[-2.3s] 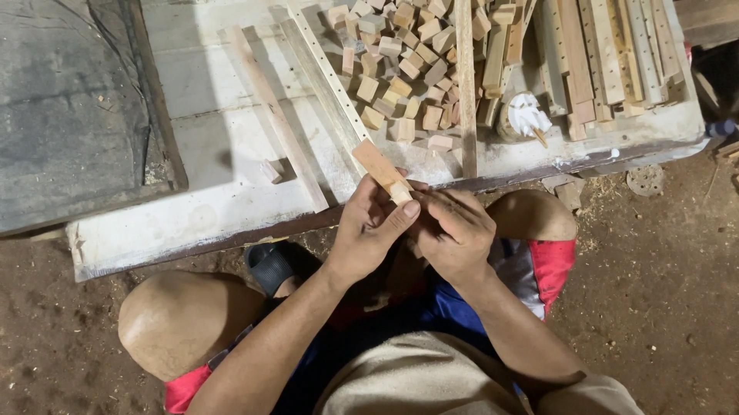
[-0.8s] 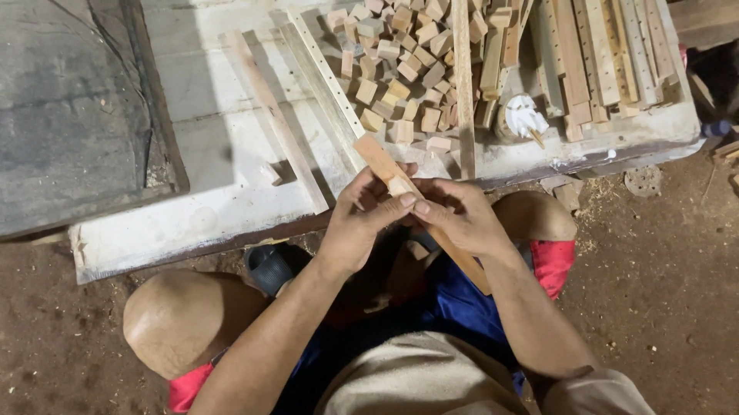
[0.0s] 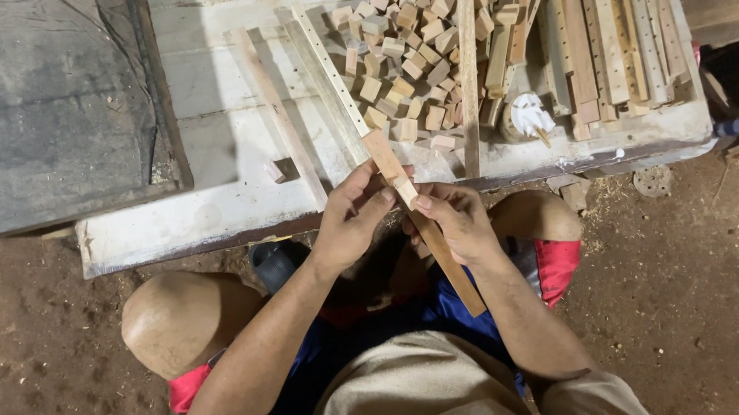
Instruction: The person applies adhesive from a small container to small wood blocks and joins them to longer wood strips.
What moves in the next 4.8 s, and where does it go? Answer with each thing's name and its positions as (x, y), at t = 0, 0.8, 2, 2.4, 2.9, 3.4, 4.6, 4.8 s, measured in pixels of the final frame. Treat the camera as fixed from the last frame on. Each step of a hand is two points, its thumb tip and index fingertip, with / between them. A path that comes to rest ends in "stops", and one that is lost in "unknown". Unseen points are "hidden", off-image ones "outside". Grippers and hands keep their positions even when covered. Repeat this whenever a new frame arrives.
reddish wood strip: (425, 224) (353, 210) (294, 230) (432, 250) (436, 248) (435, 252) stops
small pale wood block: (404, 190) (329, 204) (349, 289) (473, 301) (478, 307) hidden hidden hidden
small pinkish wood block: (275, 172) (275, 172) (323, 158) (430, 207) (442, 223) (421, 232) stops
left hand: (391, 191)/(394, 157) (224, 175)/(210, 163) (304, 235)/(299, 223) (440, 253)/(429, 226) (434, 246)/(418, 208) (438, 245)/(420, 208) (432, 248)/(420, 223) (427, 243)/(417, 219)
right hand: (413, 200)/(410, 208) (389, 223)/(396, 225) (326, 180)/(334, 141) (428, 227)/(439, 188) (437, 238)/(450, 200) (425, 237)/(428, 219) (428, 237)/(435, 241) (426, 234)/(434, 236)

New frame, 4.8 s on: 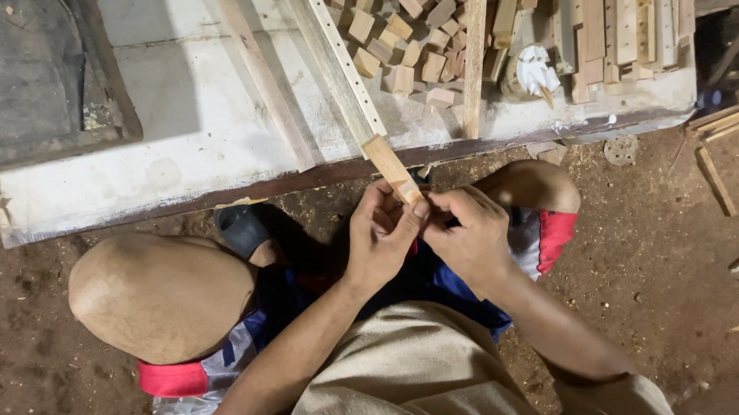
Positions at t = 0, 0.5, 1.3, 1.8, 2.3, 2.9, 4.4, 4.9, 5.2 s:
reddish wood strip: (424, 216) (427, 217) (427, 218) (426, 219) (430, 215) (429, 215) (383, 190) (194, 208) outside
small pale wood block: hidden hidden hidden hidden hidden hidden (429, 262) (223, 332) outside
small pinkish wood block: (410, 194) (410, 195) (411, 196) (410, 196) (416, 191) (412, 190) (347, 139) (85, 108) outside
left hand: (421, 205)/(409, 178) (426, 206)/(409, 175) (424, 206)/(412, 180) (421, 205)/(407, 177) (368, 178)/(408, 166) (422, 198)/(410, 166) (362, 143)/(357, 128) (174, 179)/(171, 147) outside
right hand: (420, 195)/(428, 198) (432, 202)/(429, 203) (427, 199)/(434, 213) (427, 199)/(431, 210) (418, 199)/(432, 192) (420, 196)/(432, 209) (393, 199)/(395, 207) (216, 195)/(227, 185) outside/(31, 159)

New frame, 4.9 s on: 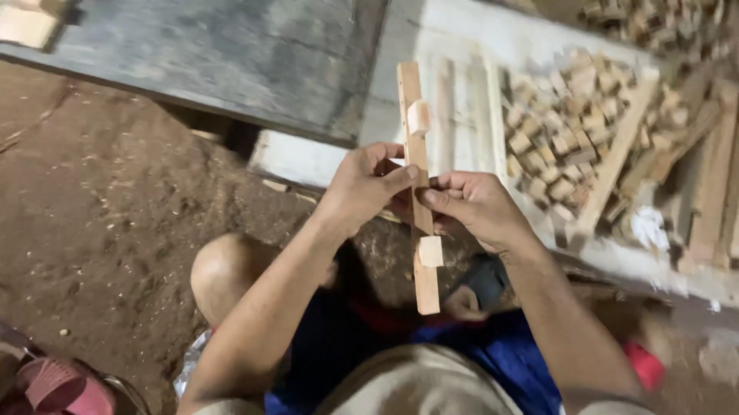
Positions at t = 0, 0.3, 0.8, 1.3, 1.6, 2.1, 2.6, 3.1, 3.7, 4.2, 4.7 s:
reddish wood strip: (419, 188) (314, 123) (175, 25) outside outside outside outside hidden hidden hidden hidden
small pale wood block: (431, 251) (303, 175) (145, 49) (80, 18) (62, 6) (45, 2) outside hidden hidden hidden hidden
small pinkish wood block: (418, 116) (307, 42) outside outside outside outside outside hidden hidden hidden hidden
left hand: (418, 169)/(413, 154) (299, 103)/(303, 94) (52, 30)/(72, 28) (89, 64)/(82, 63) (73, 48)/(72, 55) (66, 44)/(67, 45) (77, 32)/(72, 35) (302, 123)/(300, 115) (519, 192)/(513, 183) (526, 162)/(523, 157) (533, 120)/(531, 111)
right hand: (422, 190)/(420, 191) (326, 122)/(335, 129) (184, 26)/(200, 37) outside/(140, 10) outside outside outside (344, 92)/(346, 90) (596, 160)/(590, 152) (559, 129)/(562, 117) (556, 112)/(551, 119)

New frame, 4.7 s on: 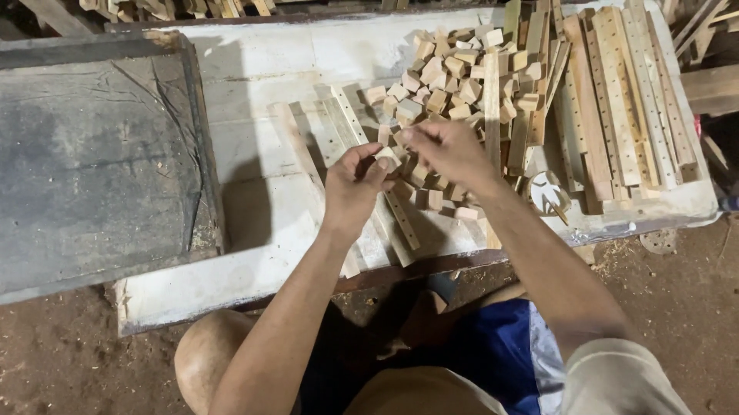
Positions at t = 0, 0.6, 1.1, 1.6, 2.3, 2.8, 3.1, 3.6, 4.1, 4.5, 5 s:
small cream wood block: (388, 159) (372, 160) (421, 228) hidden hidden hidden hidden hidden hidden hidden hidden
small greyish wood block: (409, 111) (408, 113) (443, 210) (407, 248) (435, 234) (453, 234) (474, 229) (473, 229) (477, 229) stops
thin glue applicator stick: hidden hidden hidden hidden hidden (570, 217) (564, 210) (564, 207) (574, 206) (501, 237) (499, 243)
left hand: (387, 160)/(384, 145) (368, 167)/(368, 149) (416, 234)/(422, 212) (402, 233)/(396, 208) (426, 255)/(421, 227) (460, 247)/(457, 217) (477, 243)/(474, 216) (474, 243)/(474, 216) (477, 245)/(477, 217) (480, 245)/(482, 215) (474, 248)/(477, 219)
right hand: (408, 138)/(410, 138) (416, 132)/(415, 110) (435, 225)/(453, 211) (390, 261)/(402, 250) (439, 250)/(450, 229) (567, 224)/(580, 212) (569, 228)/(564, 221) (564, 217)/(558, 217) (576, 217)/(568, 229) (520, 245)/(514, 252) (513, 255)/(506, 255)

